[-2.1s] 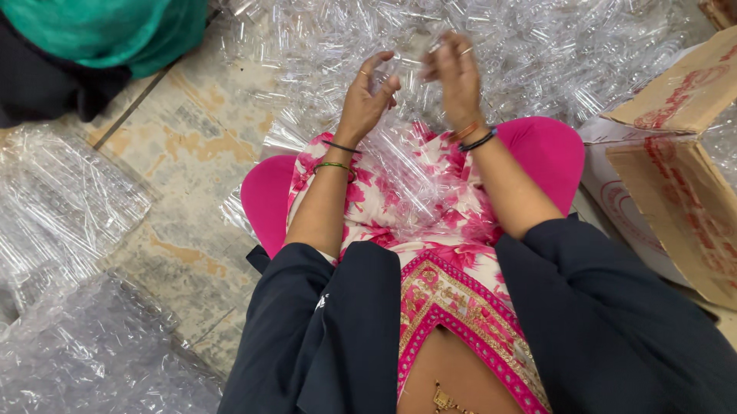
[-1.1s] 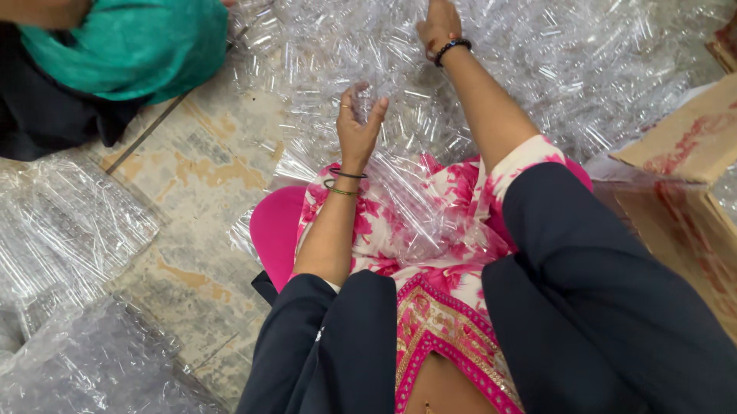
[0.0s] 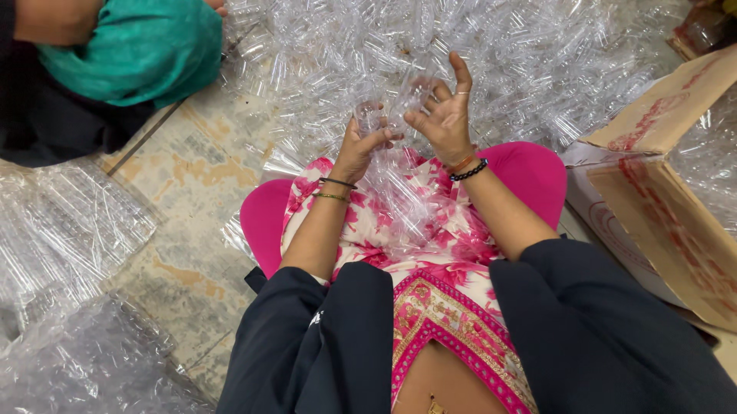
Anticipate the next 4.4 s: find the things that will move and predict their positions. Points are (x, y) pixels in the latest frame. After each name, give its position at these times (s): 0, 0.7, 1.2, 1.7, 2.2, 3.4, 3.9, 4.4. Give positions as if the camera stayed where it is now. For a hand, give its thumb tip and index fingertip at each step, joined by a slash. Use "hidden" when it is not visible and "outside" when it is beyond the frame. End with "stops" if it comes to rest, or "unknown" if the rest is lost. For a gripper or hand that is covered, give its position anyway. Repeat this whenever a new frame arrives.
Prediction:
long stack of clear plastic cups: (370, 113) (354, 108) (337, 101) (368, 101) (358, 106) (357, 93) (403, 123) (347, 100)
clear plastic cup: hidden hidden hidden (413, 116) (404, 140) hidden hidden hidden
left hand: (386, 133)/(378, 106) (369, 104)/(361, 94) (357, 102)/(343, 90) (387, 111)/(378, 93) (380, 120)/(372, 98) (387, 117)/(357, 80) (392, 162)/(388, 115) (364, 122)/(346, 96)
right hand: (407, 116)/(457, 53) (418, 143)/(415, 136) (379, 86)/(388, 83) (412, 120)/(415, 97) (421, 117)/(404, 120) (406, 125)/(416, 104) (437, 110)/(433, 87) (416, 120)/(390, 107)

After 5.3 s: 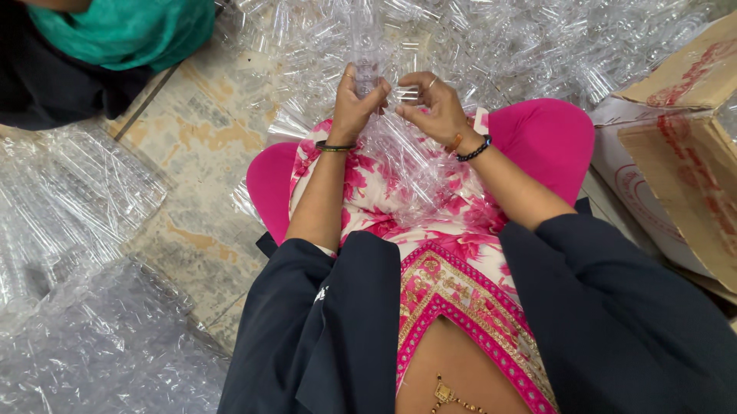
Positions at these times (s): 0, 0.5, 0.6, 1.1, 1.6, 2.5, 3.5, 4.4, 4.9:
long stack of clear plastic cups: (366, 58) (416, 95) (408, 72) (318, 36) (366, 40) (388, 87) (421, 85) (427, 65) (468, 99)
left hand: (387, 85)/(375, 71) (412, 123)/(401, 83) (406, 106)/(389, 69) (345, 55)/(314, 43) (398, 80)/(379, 53) (380, 137)/(363, 97) (370, 129)/(360, 108) (397, 117)/(376, 83) (468, 85)/(462, 58)
right hand: (402, 109)/(403, 85) (448, 71)/(442, 43) (446, 36)/(444, 10) (348, 49)/(371, 7) (418, 69)/(418, 63) (421, 65)/(419, 38) (452, 71)/(501, 20) (427, 91)/(500, 9) (453, 89)/(476, 45)

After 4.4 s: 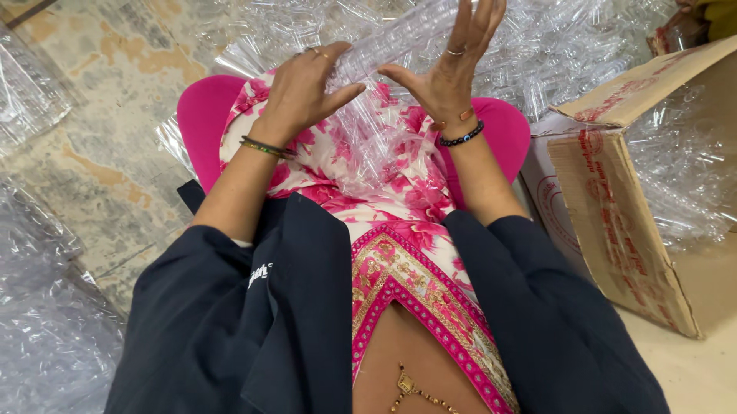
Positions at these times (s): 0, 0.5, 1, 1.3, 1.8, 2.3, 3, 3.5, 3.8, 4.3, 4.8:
long stack of clear plastic cups: (397, 41) (429, 88) (455, 126) (461, 179) (398, 103) hidden hidden hidden hidden hidden hidden
clear plastic bag of stacked cups: (371, 136) (371, 136) (375, 121) (381, 120) (391, 106) (401, 110) (361, 136) (366, 122) (380, 93) (381, 126) (381, 126)
short stack of clear plastic cups: hidden hidden hidden hidden hidden hidden hidden hidden hidden (387, 55) (375, 73)
left hand: (358, 88)/(343, 47) (431, 74)/(430, 48) (404, 96)/(409, 117) (452, 126)/(455, 134) (534, 147)/(517, 145) (422, 197)/(432, 161) (335, 216)/(339, 211) (341, 163)/(343, 157) (345, 126)/(350, 116) (364, 76)/(358, 43) (357, 75)/(357, 41)
right hand: (392, 70)/(473, 1) (416, 77)/(445, 39) (475, 183)/(489, 149) (487, 235)/(496, 199) (467, 139)/(453, 126) (431, 166)/(446, 122) (435, 105)/(436, 93) (396, 69)/(417, 49) unknown

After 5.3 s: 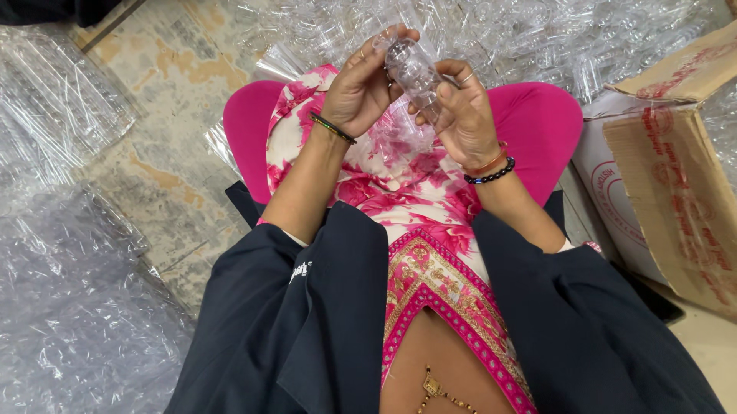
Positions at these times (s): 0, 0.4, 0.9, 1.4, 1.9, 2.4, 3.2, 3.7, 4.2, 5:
short stack of clear plastic cups: (415, 76) (351, 25) (388, 35) (393, 53) (390, 69) (468, 13) (400, 79) (410, 73) (416, 21) (397, 63)
left hand: (380, 47)/(403, 24) (364, 27)/outside (383, 49)/(347, 3) (365, 15)/outside (357, 28)/(388, 31) (372, 58)/(380, 28) (378, 48)/(398, 42) (400, 56)/(409, 47) (371, 62)/(375, 29) (374, 34)/(384, 21)
right hand: (445, 87)/(440, 65) (437, 73)/(444, 43) (386, 50)/(410, 10) (415, 50)/(390, 51) (408, 62)/(385, 63) (474, 3)/outside (411, 82)/(393, 73) (410, 81)/(404, 74) (437, 11)/outside (411, 67)/(395, 47)

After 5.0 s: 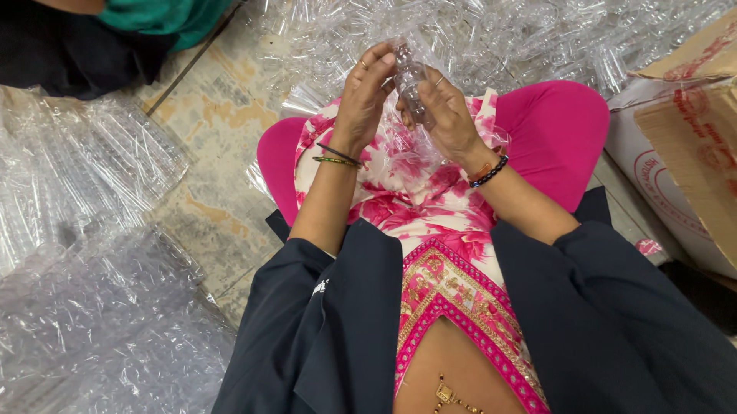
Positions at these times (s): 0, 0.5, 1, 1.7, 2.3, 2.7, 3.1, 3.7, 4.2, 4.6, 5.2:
short stack of clear plastic cups: (410, 83) (416, 77) (413, 77) (454, 52) (430, 74) (434, 100) (426, 104) (436, 120) (414, 108) (424, 97) (357, 50)
left hand: (385, 61)/(395, 47) (398, 67)/(397, 58) (385, 68)/(391, 47) (445, 121)/(393, 53) (423, 90)/(402, 70) (413, 72)/(432, 61) (414, 81)/(425, 76) (448, 136)/(444, 86) (405, 86)/(432, 91) (421, 109)/(422, 77) (378, 44)/(359, 26)
right hand: (423, 85)/(407, 69) (406, 99)/(443, 51) (410, 101)/(433, 69) (465, 47)/(461, 30) (434, 80)/(446, 46) (443, 95)/(424, 92) (421, 111)/(423, 92) (439, 108)/(442, 74) (467, 53)/(460, 57) (446, 80)/(444, 80) (428, 21)/outside

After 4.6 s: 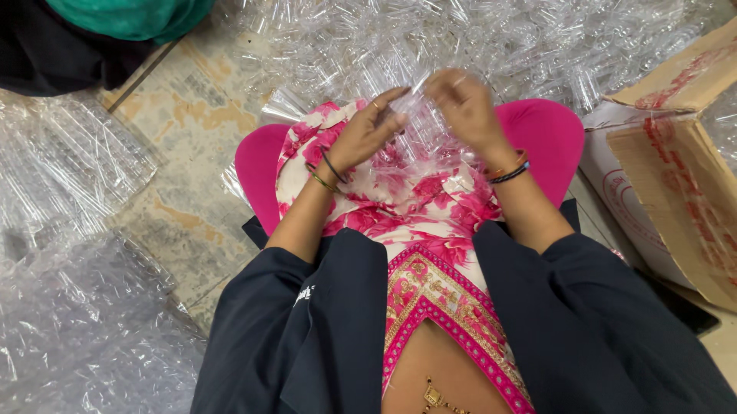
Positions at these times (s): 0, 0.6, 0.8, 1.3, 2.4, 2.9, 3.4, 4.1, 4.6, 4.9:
short stack of clear plastic cups: (408, 106) (340, 53) (351, 63) (371, 62) (347, 72) (375, 96) (355, 104) (363, 90) (363, 84) (349, 70)
clear plastic cup: hidden hidden hidden hidden (461, 121) (422, 106) hidden hidden hidden hidden
left hand: (405, 118)/(405, 85) (361, 48)/(342, 27) (373, 57)/(358, 44) (395, 71)/(381, 50) (378, 82)/(358, 55) (400, 108)/(389, 81) (385, 110)/(369, 93) (402, 103)/(376, 78) (389, 86)/(371, 66) (379, 73)/(354, 57)
right hand: (430, 91)/(428, 90) (412, 27)/(392, 3) (404, 34)/outside (428, 78)/(448, 40) (455, 86)/(453, 81) (416, 107)/(412, 96) outside (436, 92)/(437, 74) (422, 108)/(443, 77) (434, 98)/(445, 74)

